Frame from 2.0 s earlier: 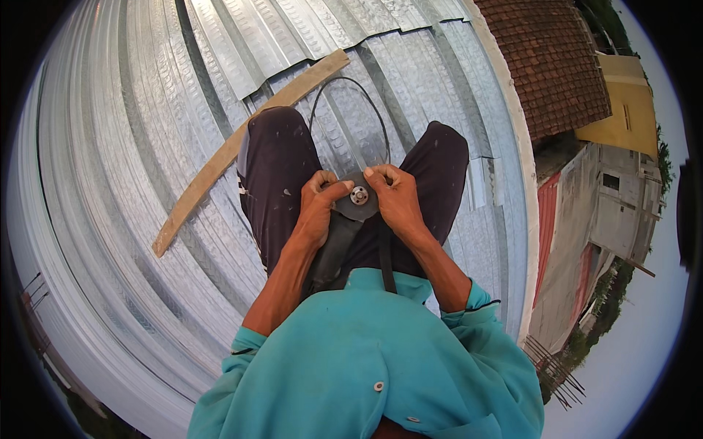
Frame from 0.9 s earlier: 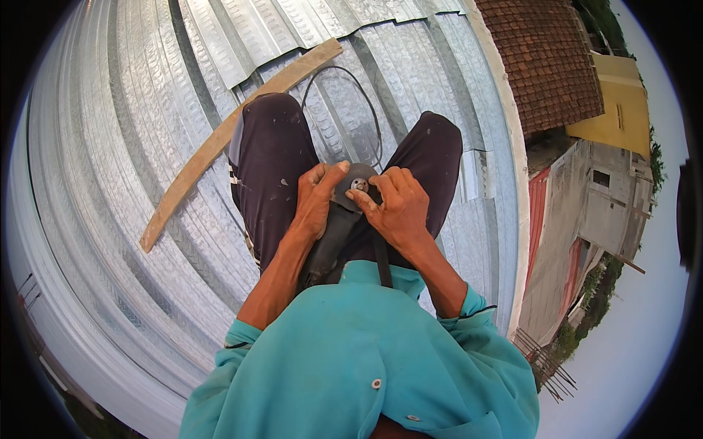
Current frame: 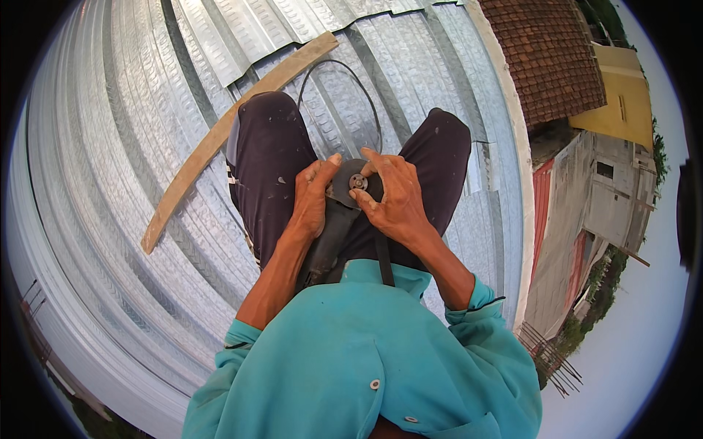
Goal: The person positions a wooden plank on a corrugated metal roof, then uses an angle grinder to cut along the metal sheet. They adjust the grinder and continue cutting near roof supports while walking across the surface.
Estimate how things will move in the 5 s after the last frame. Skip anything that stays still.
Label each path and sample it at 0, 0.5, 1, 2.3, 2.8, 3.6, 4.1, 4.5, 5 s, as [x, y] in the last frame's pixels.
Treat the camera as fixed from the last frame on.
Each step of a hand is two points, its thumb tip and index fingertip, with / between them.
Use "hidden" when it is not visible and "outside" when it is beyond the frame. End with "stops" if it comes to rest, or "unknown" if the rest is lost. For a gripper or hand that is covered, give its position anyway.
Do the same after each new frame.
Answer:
round metal lock nut: [358, 183] [356, 183] [350, 185] [351, 185] [349, 185] [348, 182] [350, 184] [350, 181] [394, 201]
left hand: [334, 157]/[333, 179] [330, 155]/[333, 175] [324, 158]/[327, 178] [323, 159]/[329, 177] [322, 158]/[330, 177] [320, 156]/[328, 177] [320, 159]/[325, 179] [325, 154]/[333, 174] [317, 159]/[323, 180]
right hand: [367, 194]/[365, 150] [352, 199]/[366, 144] [353, 197]/[358, 151] [349, 198]/[356, 153] [351, 195]/[353, 156] [358, 194]/[352, 158] [351, 196]/[347, 164] [360, 191]/[355, 162] [382, 171]/[379, 185]

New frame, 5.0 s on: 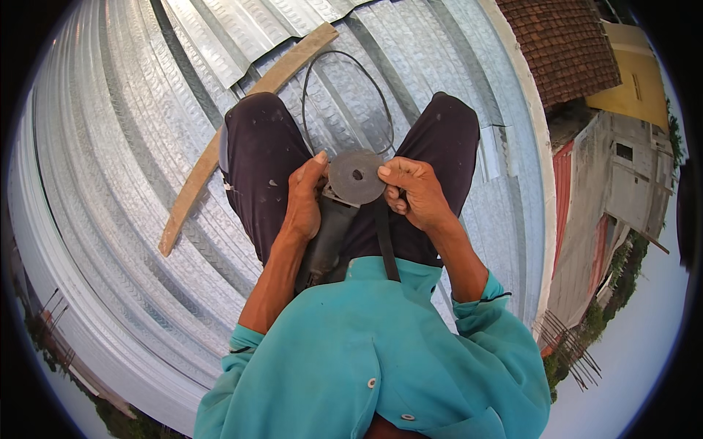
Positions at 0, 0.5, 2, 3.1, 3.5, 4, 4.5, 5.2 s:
corded angle grinder: [332, 230] [338, 241] [322, 224] [317, 243] [318, 240] stops
small worn cutting disc: [357, 177] [477, 173] [472, 199] stops
large black and orange cutting disc: hidden [384, 168] [537, 144] [349, 187] [332, 186] [297, 189] [272, 190] [273, 203]
round metal lock nut: [401, 194] hidden hidden hidden [419, 180] [346, 177] stops
left hand: [319, 155]/[328, 175] [361, 219]/[349, 183] [329, 191]/[344, 175] [308, 214]/[334, 190] [308, 212]/[334, 186] [312, 206]/[336, 178] stops
right hand: [386, 163]/[385, 177] [471, 176]/[470, 182] [537, 167]/[540, 164] [363, 190]/[371, 169] [391, 179]/[400, 159] [354, 179]/[348, 167] [350, 195]/[343, 172] [350, 193]/[348, 172]

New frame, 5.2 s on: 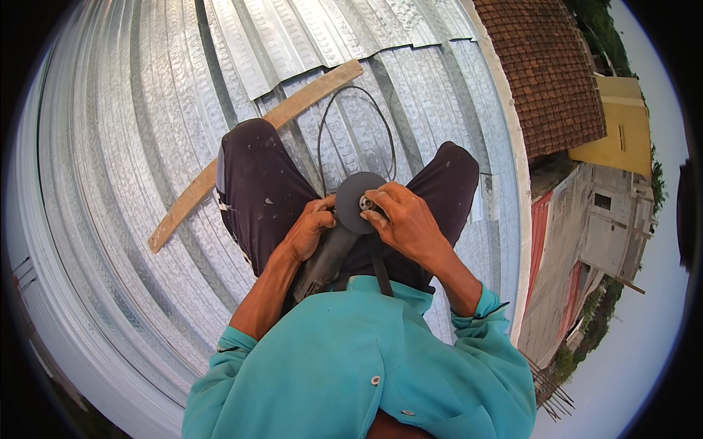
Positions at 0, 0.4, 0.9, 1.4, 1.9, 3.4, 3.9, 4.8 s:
large black and orange cutting disc: [362, 203] [361, 203] [359, 202] [361, 202] [364, 202] [353, 241] [354, 221] [355, 205]
left hand: [331, 223]/[356, 204] [330, 224]/[354, 204] [330, 224]/[353, 203] [332, 224]/[355, 203] [332, 223]/[355, 202] [339, 240]/[351, 218] [340, 235]/[346, 210] [342, 235]/[353, 204]
right hand: [368, 216]/[370, 198] [366, 216]/[367, 200] [366, 216]/[364, 202] [366, 214]/[365, 200] [363, 217]/[368, 190] [349, 230]/[341, 216] [330, 194]/[334, 176] [364, 221]/[361, 204]

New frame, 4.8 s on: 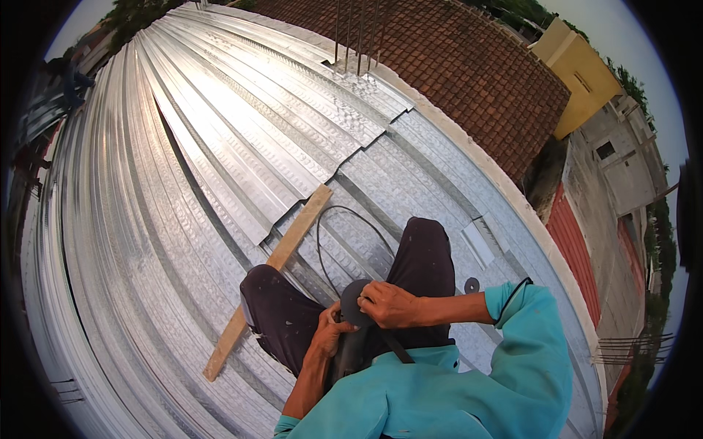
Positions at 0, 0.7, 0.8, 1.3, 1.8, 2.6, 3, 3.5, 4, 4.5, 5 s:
corded angle grinder: [350, 346] [357, 352] [356, 351] [355, 348] [351, 347] [347, 323] [347, 321] [347, 319] [345, 342] [345, 338] [340, 339]
large black and orange cutting disc: [358, 303] [369, 321] [370, 314] [363, 302] [359, 301] [366, 297] [365, 297] [364, 294] [351, 307] [357, 301] [347, 292]
left hand: [356, 329]/[358, 303] [365, 333]/[366, 318] [364, 329]/[362, 304] [358, 327]/[355, 301] [354, 324]/[352, 300] [356, 321]/[333, 297] [355, 322]/[332, 298] [355, 318]/[332, 296] [356, 322]/[344, 298] [356, 321]/[340, 295] [342, 319]/[340, 294]
right hand: [367, 312]/[359, 300] [341, 320]/[346, 310] [333, 302]/[342, 296] [373, 313]/[356, 308] [372, 307]/[357, 299] [372, 305]/[369, 292] [371, 301]/[368, 292] [368, 289]/[367, 291] [333, 305]/[347, 295] [345, 266]/[357, 280] [353, 301]/[350, 281]

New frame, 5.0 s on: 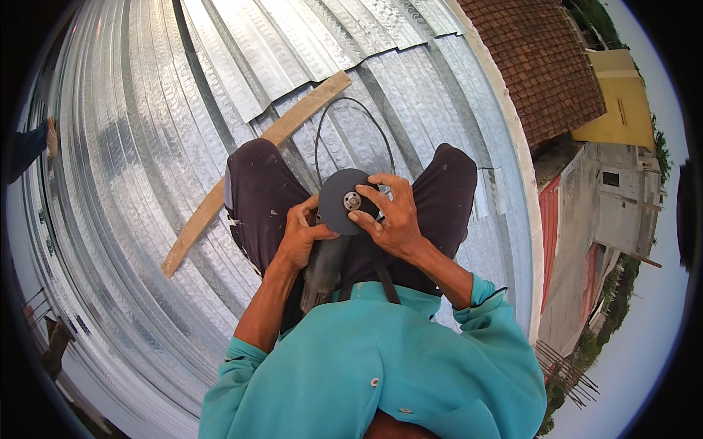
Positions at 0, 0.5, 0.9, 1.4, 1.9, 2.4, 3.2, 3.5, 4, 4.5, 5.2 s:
corded angle grinder: [326, 256] [331, 260] [342, 263] [356, 270] [361, 283] [370, 284] [382, 267] [373, 262] [356, 279] [362, 272] [349, 277]
large black and orange cutting disc: [349, 202] [362, 186] [375, 192] [392, 206] [407, 224] [425, 230] [435, 221] [424, 215] [415, 224] [405, 233] [398, 223]
round metal lock nut: [351, 201] [364, 180] [377, 187] [397, 203] [413, 223] [432, 230] hidden hidden hidden hidden hidden
left hand: [335, 233]/[338, 201] [352, 214]/[358, 211] [363, 218]/[366, 217] [380, 240]/[375, 211] [391, 256]/[389, 222] [399, 259]/[390, 215] [401, 254]/[393, 201] [397, 249]/[386, 198] [391, 262]/[389, 218] [391, 259]/[382, 211] [379, 259]/[379, 207]
right hand: [354, 215]/[359, 190] [369, 190]/[371, 178] [384, 194]/[382, 184] [397, 219]/[398, 199] [415, 237]/[415, 216] [428, 242]/[434, 221] [436, 228]/[434, 211] [429, 223]/[424, 209] [388, 269]/[415, 251] [408, 194]/[413, 208] [397, 232]/[423, 214]

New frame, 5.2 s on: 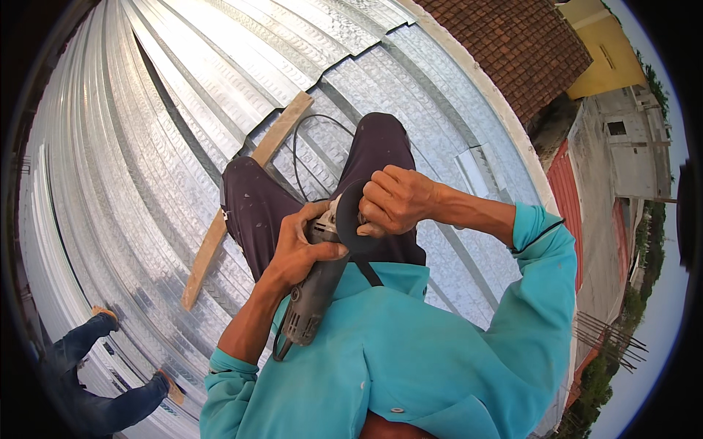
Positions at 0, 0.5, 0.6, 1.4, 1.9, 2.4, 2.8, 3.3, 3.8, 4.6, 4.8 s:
corded angle grinder: [319, 278] [330, 259] [331, 260] [333, 260] [330, 259] [327, 263] [327, 265] [325, 263] [326, 264] [217, 210] [214, 185]
large black and orange cutting disc: [356, 217] [356, 193] [355, 195] [369, 196] [364, 198] [363, 201] [360, 207] [353, 203] [352, 205] hidden hidden
round metal lock nut: hidden [363, 191] [361, 192] [365, 194] [368, 195] [368, 201] [366, 206] [358, 203] [358, 204] hidden hidden
left hand: [341, 255]/[339, 207] [349, 235]/[328, 195] [348, 232]/[324, 197] [354, 234]/[323, 191] [348, 235]/[322, 191] [351, 241]/[331, 197] [347, 242]/[332, 199] [343, 238]/[324, 199] [341, 238]/[321, 199] [190, 208]/[229, 149] [186, 172]/[222, 136]
right hand: [357, 226]/[380, 204] [353, 199]/[374, 184] [351, 197]/[370, 186] [374, 140]/[365, 163] [382, 174]/[361, 184] [371, 152]/[360, 176] [343, 161]/[358, 173] [342, 148]/[360, 175] [344, 149]/[360, 177] [461, 147]/[455, 151] [404, 187]/[405, 185]

